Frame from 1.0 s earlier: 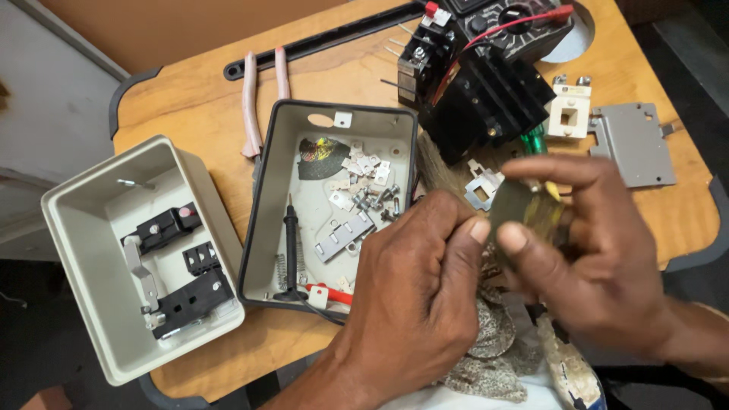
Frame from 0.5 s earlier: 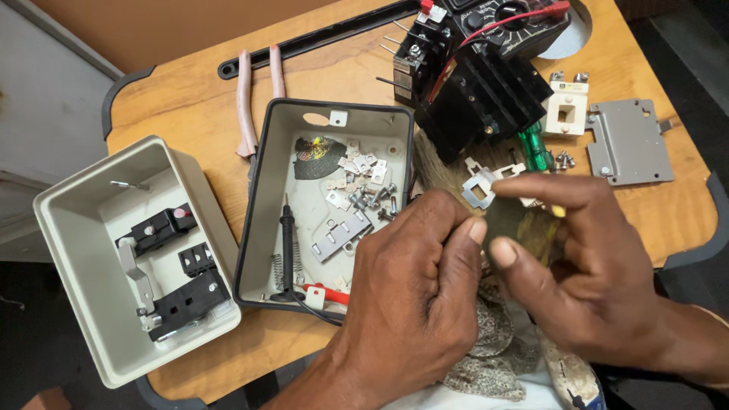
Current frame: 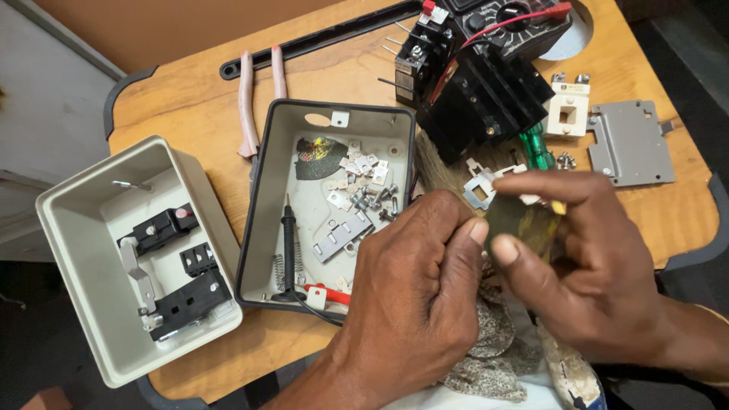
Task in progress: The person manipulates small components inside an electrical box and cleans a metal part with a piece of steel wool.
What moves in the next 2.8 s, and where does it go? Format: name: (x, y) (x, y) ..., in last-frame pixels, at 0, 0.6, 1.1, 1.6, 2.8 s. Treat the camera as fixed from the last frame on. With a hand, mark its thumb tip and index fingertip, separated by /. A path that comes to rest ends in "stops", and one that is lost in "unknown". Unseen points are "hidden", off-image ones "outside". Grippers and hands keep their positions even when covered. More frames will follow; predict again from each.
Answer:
dark abrasive disc piece with yellow print: (522, 224) (523, 238) (524, 221) (533, 227) (510, 213)
left hand: (481, 227)/(471, 247) (481, 229)/(471, 246) (480, 231)/(472, 244) (475, 231)/(467, 248) (331, 190)/(328, 175)
right hand: (506, 249)/(513, 183) (506, 265)/(516, 201) (503, 241)/(516, 176) (512, 240)/(523, 178) (496, 221)/(503, 178)

